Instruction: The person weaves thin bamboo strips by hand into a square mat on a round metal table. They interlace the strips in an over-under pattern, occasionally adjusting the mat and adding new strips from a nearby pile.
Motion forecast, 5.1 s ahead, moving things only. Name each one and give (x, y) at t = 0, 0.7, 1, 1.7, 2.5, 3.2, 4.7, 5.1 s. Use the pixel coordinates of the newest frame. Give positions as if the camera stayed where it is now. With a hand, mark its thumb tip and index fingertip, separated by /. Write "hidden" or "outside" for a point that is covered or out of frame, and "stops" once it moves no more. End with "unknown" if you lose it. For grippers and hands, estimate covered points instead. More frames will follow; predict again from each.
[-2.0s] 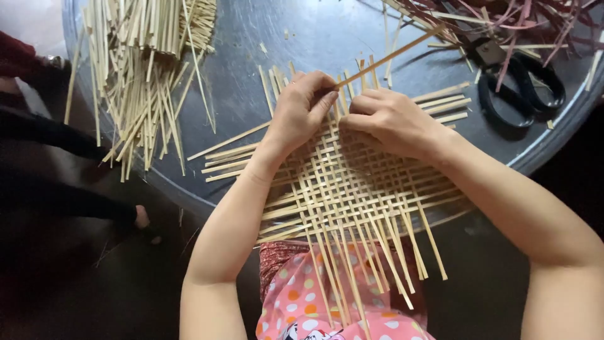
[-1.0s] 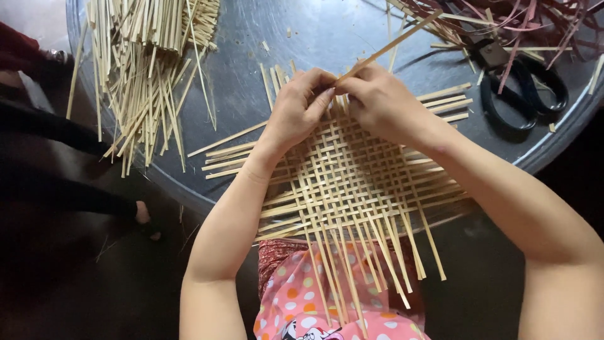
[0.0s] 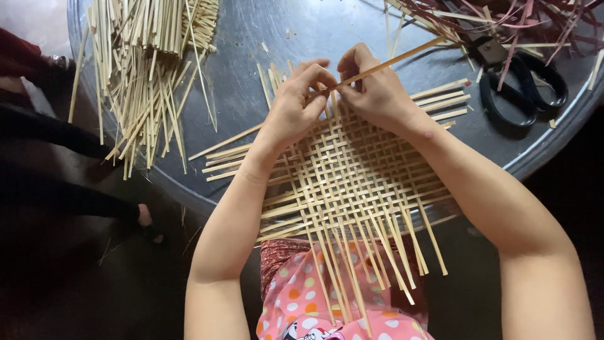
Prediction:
left hand: (321, 96)/(334, 91) (322, 96)/(333, 92) (324, 96)/(333, 92) (327, 87)/(334, 87) (342, 105)/(337, 97) (333, 89)/(331, 90) (318, 85)/(328, 70) (319, 109)/(321, 98)
right hand: (339, 85)/(344, 73) (339, 107)/(336, 113) (340, 100)/(329, 92) (342, 89)/(342, 84) (341, 94)/(338, 92) (351, 101)/(357, 94) (364, 66)/(366, 73) (365, 69)/(365, 79)

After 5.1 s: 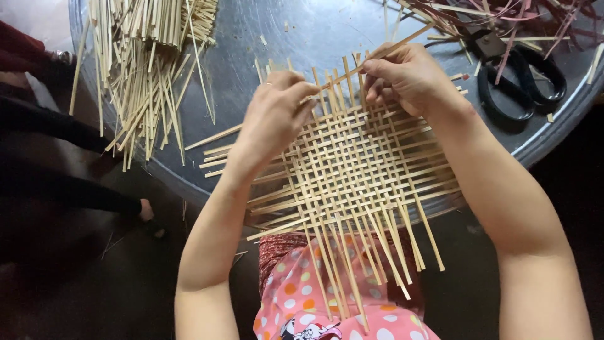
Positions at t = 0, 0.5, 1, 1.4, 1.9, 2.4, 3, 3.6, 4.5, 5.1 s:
long thin bamboo strip: (314, 91) (312, 91) (311, 91) (313, 93) (312, 93) (321, 94) (336, 87) (338, 89) (337, 91) (331, 88)
left hand: (316, 105)/(318, 94) (324, 71)/(328, 74) (317, 68)/(324, 68) (343, 75)/(334, 80) (322, 124)/(305, 94) (320, 126)/(309, 98) (328, 104)/(327, 82) (357, 81)/(356, 83) (353, 78)/(348, 85) (349, 76)/(347, 82)
right hand: (362, 65)/(362, 75) (361, 65)/(362, 74) (361, 67)/(364, 75) (361, 66)/(365, 74) (360, 67)/(362, 76) (379, 57)/(384, 67) (384, 62)/(390, 66) (377, 71)/(373, 37) (359, 78)/(364, 73) (367, 83)/(367, 79)

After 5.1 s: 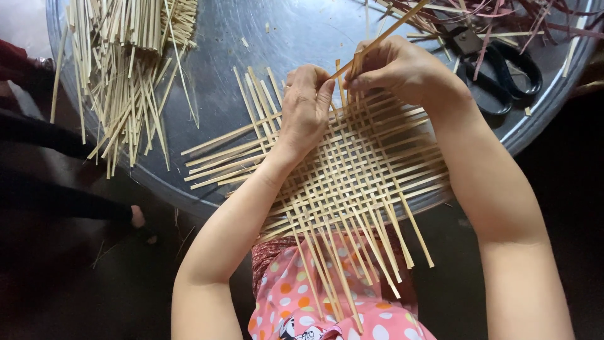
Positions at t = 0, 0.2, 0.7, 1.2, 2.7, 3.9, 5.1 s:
left hand: (330, 80)/(328, 85) (330, 81)/(329, 86) (330, 81)/(328, 86) (337, 87)/(333, 90) (340, 89)/(335, 86) (312, 157)/(290, 108) (310, 133)/(296, 104)
right hand: (348, 86)/(348, 82) (350, 79)/(339, 75) (364, 83)/(356, 79) (370, 66)/(360, 65) (364, 77)/(369, 81) (317, 135)/(309, 91) (307, 70)/(314, 72)

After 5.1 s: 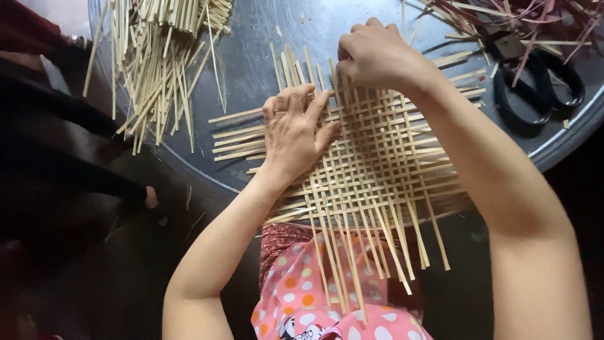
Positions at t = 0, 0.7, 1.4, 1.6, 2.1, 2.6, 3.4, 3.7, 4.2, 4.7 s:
left hand: (338, 123)/(327, 93) (337, 125)/(326, 93) (338, 125)/(323, 93) (338, 126)/(322, 93) (338, 125)/(321, 92) (336, 124)/(321, 93) (336, 125)/(324, 105) (338, 125)/(324, 105) (338, 124)/(318, 112) (333, 122)/(301, 108)
right hand: (342, 62)/(347, 66) (331, 61)/(334, 67) (340, 75)/(335, 70) (344, 70)/(336, 68) (333, 74)/(325, 56) (320, 89)/(322, 72) (333, 82)/(320, 87) (328, 84)/(324, 89) (324, 86)/(315, 90) (322, 88)/(298, 90)

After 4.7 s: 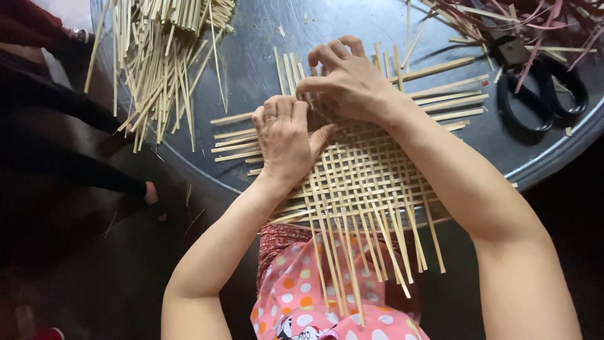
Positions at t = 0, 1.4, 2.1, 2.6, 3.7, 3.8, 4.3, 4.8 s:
left hand: (335, 124)/(303, 110) (292, 112)/(296, 112) (287, 119)/(293, 121) (285, 120)/(287, 121) (344, 126)/(328, 92) stops
right hand: (325, 89)/(300, 91) (312, 98)/(297, 96) (312, 128)/(308, 131) (311, 123)/(303, 131) (423, 65)/(410, 62) (426, 61)/(409, 49) (424, 83)/(415, 73) (346, 104)/(356, 82)

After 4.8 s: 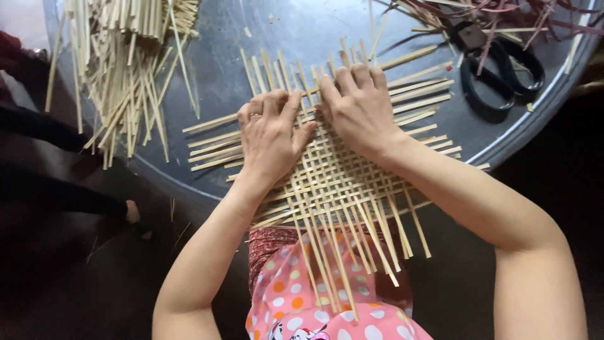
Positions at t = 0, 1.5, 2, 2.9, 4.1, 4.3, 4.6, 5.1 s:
woven bamboo mat: (330, 152) (332, 153) (333, 154) (336, 158) (344, 155) (346, 158) (343, 157) (350, 151)
long thin bamboo strip: (311, 92) (320, 98) (321, 99) (329, 99) stops
left hand: (315, 123)/(299, 91) (323, 129)/(301, 99) (323, 129)/(299, 103) (326, 131)/(305, 104) unknown
right hand: (317, 101)/(325, 78) (318, 104)/(322, 96) (316, 102)/(320, 97) (318, 103)/(327, 100) (344, 78)/(344, 78) (345, 80)/(346, 82) (348, 82)/(350, 82) (348, 79)/(352, 75)

